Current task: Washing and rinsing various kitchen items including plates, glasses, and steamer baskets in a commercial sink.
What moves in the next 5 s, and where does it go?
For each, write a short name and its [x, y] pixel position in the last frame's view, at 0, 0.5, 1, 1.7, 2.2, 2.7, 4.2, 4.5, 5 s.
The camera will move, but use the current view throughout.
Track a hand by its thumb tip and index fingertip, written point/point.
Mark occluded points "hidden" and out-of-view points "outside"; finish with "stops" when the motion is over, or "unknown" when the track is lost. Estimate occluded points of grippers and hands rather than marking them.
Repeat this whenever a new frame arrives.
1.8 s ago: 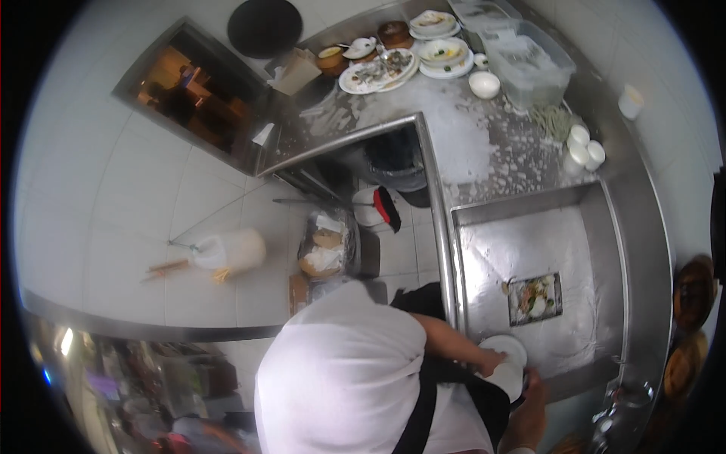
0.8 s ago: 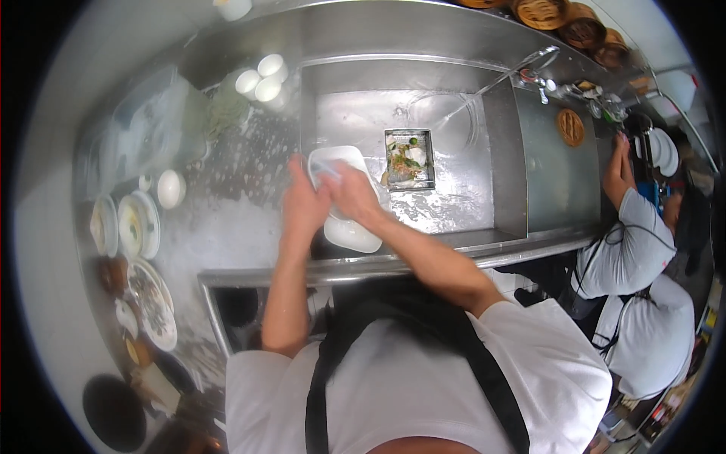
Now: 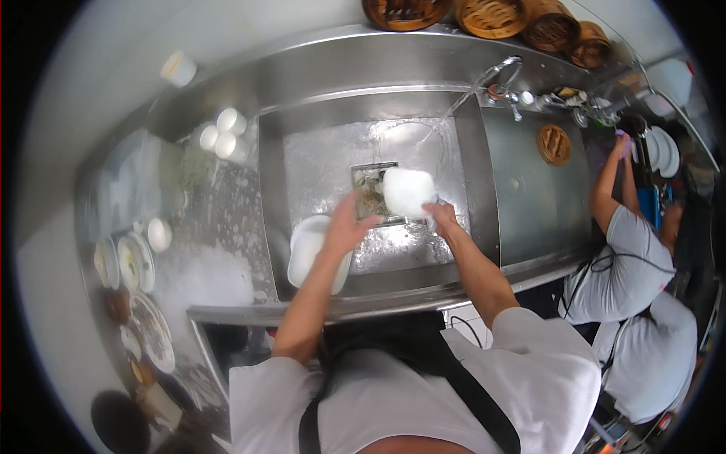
white square dish: [408, 193] [418, 163] [428, 133] [428, 133] hidden hidden hidden hidden hidden
white square dish: [314, 261] [316, 262] [313, 209] [431, 144] [429, 150] [429, 150] hidden hidden hidden
white square dish: hidden hidden [313, 266] [320, 261] [300, 214] [360, 226] [420, 144] hidden hidden
white square dish: hidden hidden hidden hidden [335, 262] [335, 262] [358, 227] [449, 155] [396, 149]
white square dish: hidden hidden hidden hidden hidden hidden [323, 265] [328, 251] [306, 269]
blue sponge: [431, 221] [417, 155] [338, 198] [427, 189] [316, 201] [390, 182] [391, 261] [444, 193] [147, 172]
green scouring pad: hidden [421, 133] [422, 156] [423, 180] [313, 194] [381, 176] hidden [447, 185] [149, 158]
left hand: [374, 219]/[356, 192] [295, 262]/[289, 266] [302, 225]/[302, 212] [311, 235]/[312, 227] [300, 232]/[294, 219] [340, 220]/[343, 213] [354, 231]/[351, 221] [318, 230]/[316, 218] [304, 246]/[296, 229]
right hand: [423, 201]/[428, 200] [421, 130]/[412, 130] [314, 219]/[313, 211] [427, 159]/[422, 165] [319, 208]/[327, 191] [376, 199]/[358, 196] [387, 228]/[379, 222] [445, 171]/[439, 175] [152, 176]/[148, 165]

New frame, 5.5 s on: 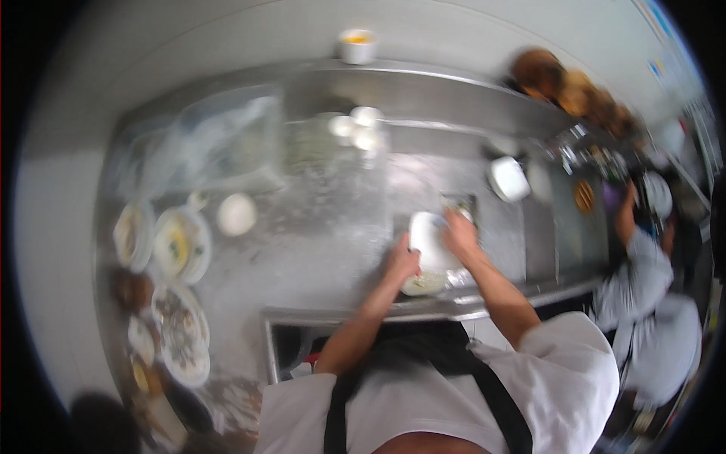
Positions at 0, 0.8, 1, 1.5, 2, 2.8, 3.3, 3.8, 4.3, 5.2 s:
white square dish: [431, 242] [499, 190] [500, 179] [500, 179] [500, 179] [500, 179] hidden hidden hidden hidden
white square dish: [424, 283] [424, 283] [410, 277] [411, 261] [400, 227] [487, 218] [510, 177] [510, 177] hidden hidden
white square dish: hidden hidden hidden hidden [417, 276] [417, 276] [424, 222] [428, 246] [502, 174] [502, 174]
white square dish: hidden hidden hidden hidden hidden hidden [419, 280] [419, 280] [424, 223] [342, 234]
blue sponge: [365, 182] [496, 223] [455, 157] [219, 127] [408, 234] [489, 249] [419, 223] [478, 251] [393, 226] [324, 230]
green scouring pad: [369, 172] [494, 216] [442, 169] [339, 151] [240, 142] stops
left hand: [413, 251]/[410, 235] [399, 253]/[395, 242] [395, 253]/[394, 251] [427, 243]/[424, 236] [397, 243]/[393, 220] [413, 261]/[407, 236] [406, 241]/[403, 228] [418, 256]/[418, 248] [389, 256]/[385, 238] [319, 249]/[318, 235]
right hand: [429, 233]/[428, 219] [499, 204]/[494, 208] [458, 155]/[451, 149] [215, 160]/[209, 141] [404, 223]/[413, 217] [486, 230]/[486, 230] [427, 229]/[426, 221] [471, 239]/[466, 239] [399, 231]/[395, 226] [325, 240]/[325, 231]

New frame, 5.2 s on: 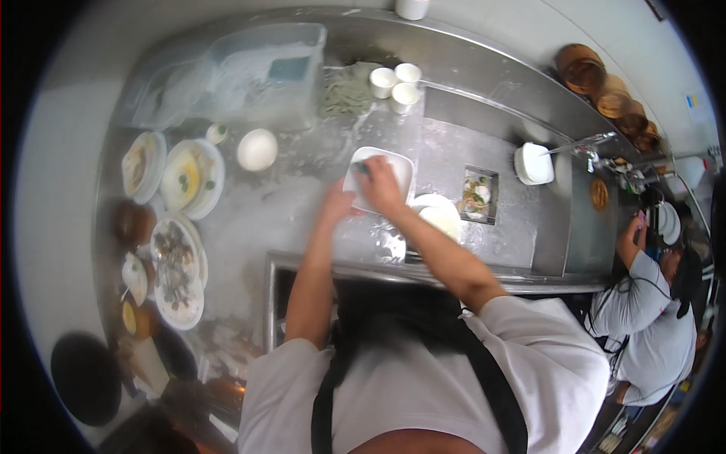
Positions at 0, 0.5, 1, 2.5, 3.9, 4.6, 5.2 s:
white square dish: [378, 180] [396, 178] [527, 190] [550, 167] hidden hidden hidden
white square dish: [439, 222] [439, 222] [439, 222] [518, 206] [541, 162] stops
white square dish: hidden hidden hidden [451, 237] [441, 218] [433, 229] [442, 207]
blue sponge: [362, 171] [437, 147] [520, 218] [523, 234] [463, 206] [447, 223] [480, 195]
left hand: [351, 192]/[351, 178] [382, 188]/[384, 191] [433, 213]/[430, 199] [478, 217]/[476, 199] [428, 197]/[432, 186] [418, 223]/[415, 208] [428, 208]/[425, 197]
right hand: [361, 182]/[362, 173] [437, 154]/[432, 147] [523, 201]/[520, 202] [522, 216]/[519, 216] [456, 208]/[462, 205] [445, 225]/[447, 226] [481, 202]/[477, 194]

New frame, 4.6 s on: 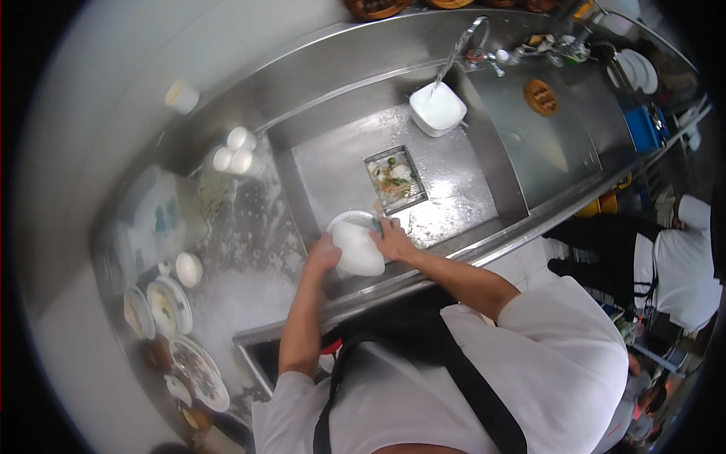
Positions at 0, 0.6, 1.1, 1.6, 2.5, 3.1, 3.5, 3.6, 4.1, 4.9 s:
white square dish: [355, 247] [348, 224] [451, 159] [458, 102] [458, 102] hidden hidden hidden hidden hidden
white square dish: hidden [370, 247] [370, 247] [375, 223] [370, 202] [443, 101] [443, 101] [443, 101] [443, 101] [455, 100]
round white plate: [353, 220] [353, 220] [353, 220] [353, 220] [353, 220] [353, 220] [354, 241] [360, 241] [344, 196] [498, 146]
blue sponge: [378, 227] [374, 195] [377, 202] [380, 207] [400, 234] [381, 168] [138, 217] [168, 213] [383, 193] [453, 154]
left hand: [340, 247]/[334, 232] [340, 230]/[337, 218] [389, 217]/[371, 189] [362, 227]/[351, 212] [377, 213]/[373, 205] [351, 211]/[347, 202] [351, 226]/[343, 221] [371, 201]/[362, 193] [348, 195]/[342, 187] [427, 101]/[415, 93]
right hand: [374, 232]/[382, 229] [378, 203]/[370, 196] [461, 173]/[462, 170] [379, 195]/[380, 192] [405, 201]/[399, 189] [380, 166]/[388, 152] [136, 262]/[124, 238] [157, 219]/[147, 208] [375, 178]/[375, 164] [498, 175]/[501, 168]

